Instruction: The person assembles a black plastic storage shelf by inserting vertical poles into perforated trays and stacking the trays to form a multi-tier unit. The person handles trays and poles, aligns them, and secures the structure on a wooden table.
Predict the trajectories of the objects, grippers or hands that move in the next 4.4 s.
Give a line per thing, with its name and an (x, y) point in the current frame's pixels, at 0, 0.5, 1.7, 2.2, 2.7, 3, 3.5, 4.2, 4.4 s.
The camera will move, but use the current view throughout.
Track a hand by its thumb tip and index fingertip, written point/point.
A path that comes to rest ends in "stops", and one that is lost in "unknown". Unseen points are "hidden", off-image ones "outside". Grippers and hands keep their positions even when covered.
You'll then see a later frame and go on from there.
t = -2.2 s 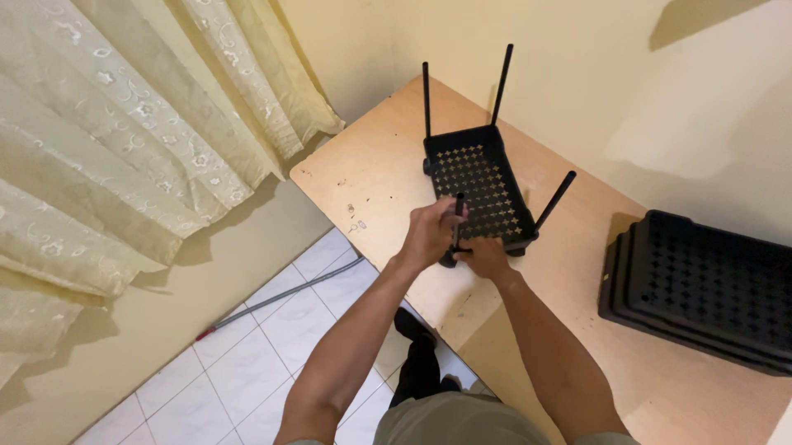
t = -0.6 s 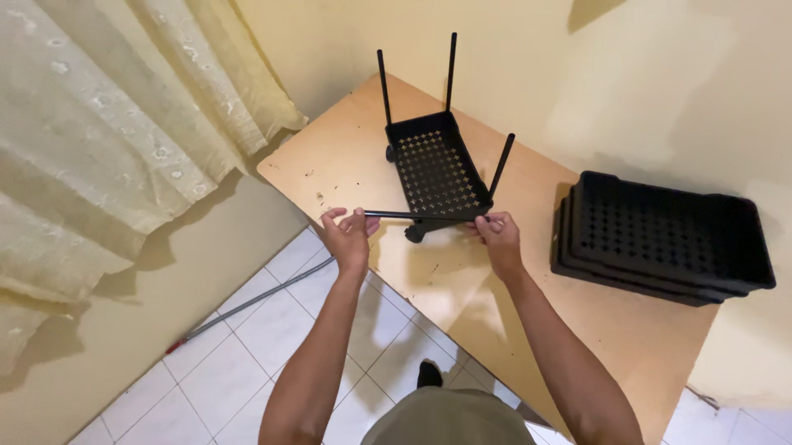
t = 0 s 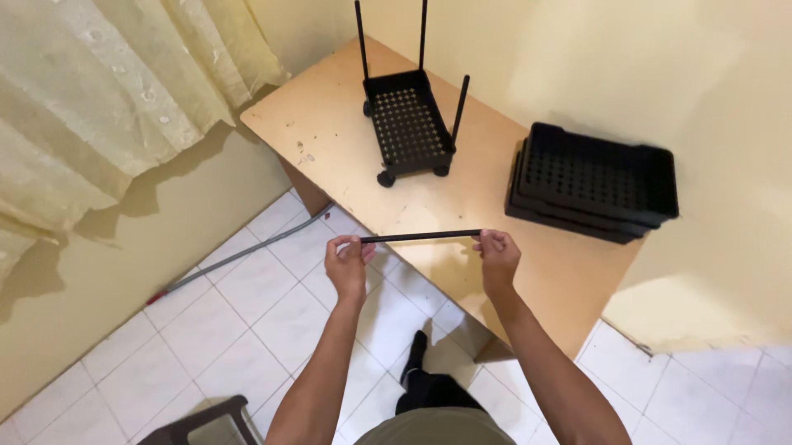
black pole: (421, 236) (491, 252) (591, 182) (583, 188) (589, 175) (618, 158) (618, 158) hidden hidden
left hand: (354, 237)/(352, 237) (418, 247)/(412, 233) (503, 176)/(502, 177) (506, 177)/(501, 182) (503, 168)/(498, 174) (496, 172)/(496, 173) (427, 218)/(433, 213) (334, 257)/(341, 252) (329, 253)/(336, 249)
right hand: (484, 231)/(484, 232) (547, 260)/(546, 256) (612, 194)/(622, 192) (588, 210)/(600, 208) (599, 203)/(613, 192) (603, 208)/(611, 197) (553, 224)/(557, 216) (472, 242)/(473, 240) (469, 224)/(472, 224)

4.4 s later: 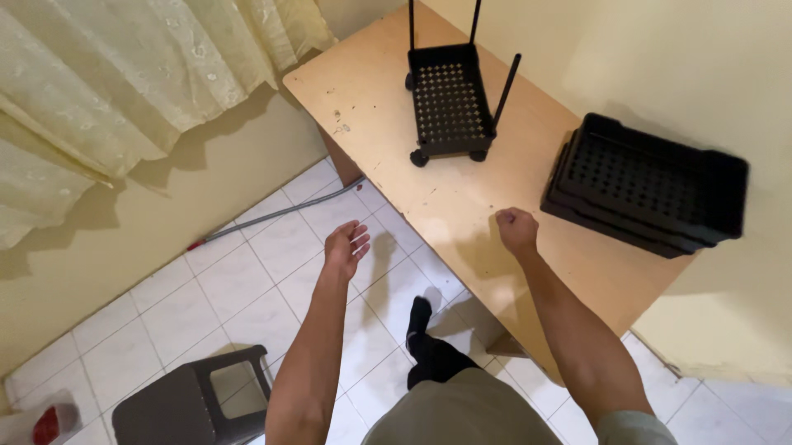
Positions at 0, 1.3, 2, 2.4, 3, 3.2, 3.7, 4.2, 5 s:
black perforated tray with wheels: (450, 101) (446, 91) (433, 106) (441, 114) (449, 104) stops
black pole: (506, 90) (506, 90) (506, 90) (506, 90) (438, 104) (441, 111) (433, 101) stops
left hand: (350, 226)/(358, 222) (426, 159)/(422, 145) (402, 158)/(386, 142) (404, 158)/(395, 148) (442, 98)/(457, 99) (447, 113)/(458, 111) (441, 99)/(452, 92) (438, 106)/(449, 90) (448, 109)/(442, 103)
right hand: (498, 213)/(501, 213) (493, 147)/(492, 138) (450, 158)/(443, 148) (451, 166)/(446, 156) (434, 171)/(434, 160) (435, 169)/(433, 156) (433, 171)/(433, 163) stops

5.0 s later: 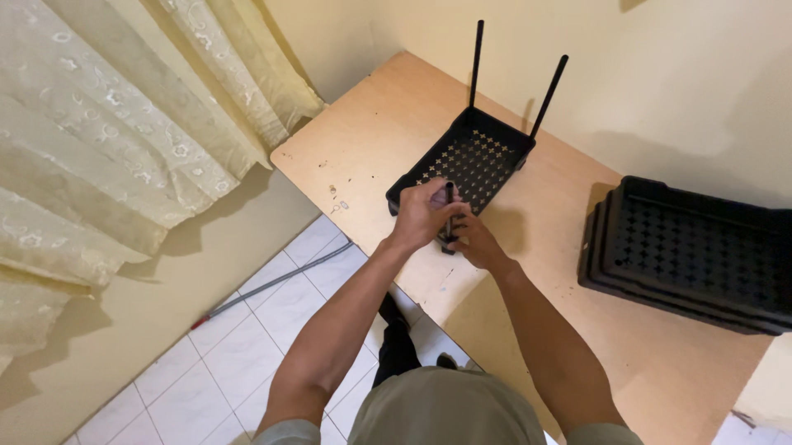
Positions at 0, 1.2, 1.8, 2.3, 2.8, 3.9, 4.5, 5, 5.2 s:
black pole: (448, 213) (450, 215) (449, 217) (444, 217) (417, 203) (444, 307) (547, 332) (605, 278) (620, 257)
left hand: (464, 205)/(456, 198) (455, 210)/(463, 198) (452, 212)/(456, 202) (447, 211)/(449, 206) (423, 196)/(409, 196) (425, 309)/(374, 295) (484, 330)/(474, 320) (548, 281)/(524, 254) (569, 255)/(539, 230)
right hand: (451, 248)/(452, 235) (446, 252)/(447, 241) (448, 251)/(447, 240) (449, 250)/(448, 239) (449, 252)/(448, 241) (518, 321)/(504, 313) (632, 347)/(629, 344) (696, 303)/(697, 295) (699, 284)/(709, 274)

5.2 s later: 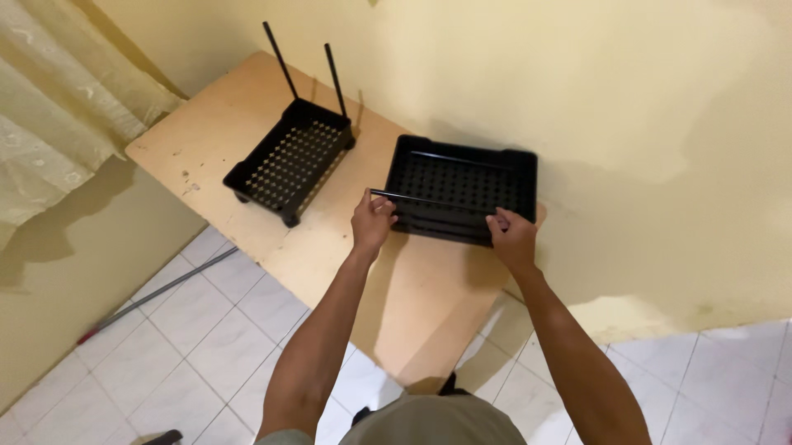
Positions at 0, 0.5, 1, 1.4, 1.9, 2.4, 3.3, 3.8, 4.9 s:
black perforated tray with wheels: (288, 159) (288, 159) (288, 159) (288, 159) (288, 159) (288, 159) (288, 159) (296, 145) (272, 144)
black pole: (433, 201) (458, 200) (463, 192) (465, 182) hidden hidden hidden hidden hidden
left hand: (388, 202)/(370, 187) (425, 197)/(404, 191) (425, 201)/(408, 183) (402, 199)/(402, 180) (311, 247)/(311, 237) (236, 303)/(241, 298) (246, 223)/(249, 220) (265, 202)/(270, 183) (277, 220)/(295, 199)
right hand: (490, 216)/(500, 208) (509, 211)/(521, 213) (512, 200)/(526, 202) (507, 195)/(515, 191) (415, 235)/(416, 237) (355, 275)/(358, 279) (321, 216)/(334, 193) (313, 218)/(325, 211) (342, 186)/(350, 172)

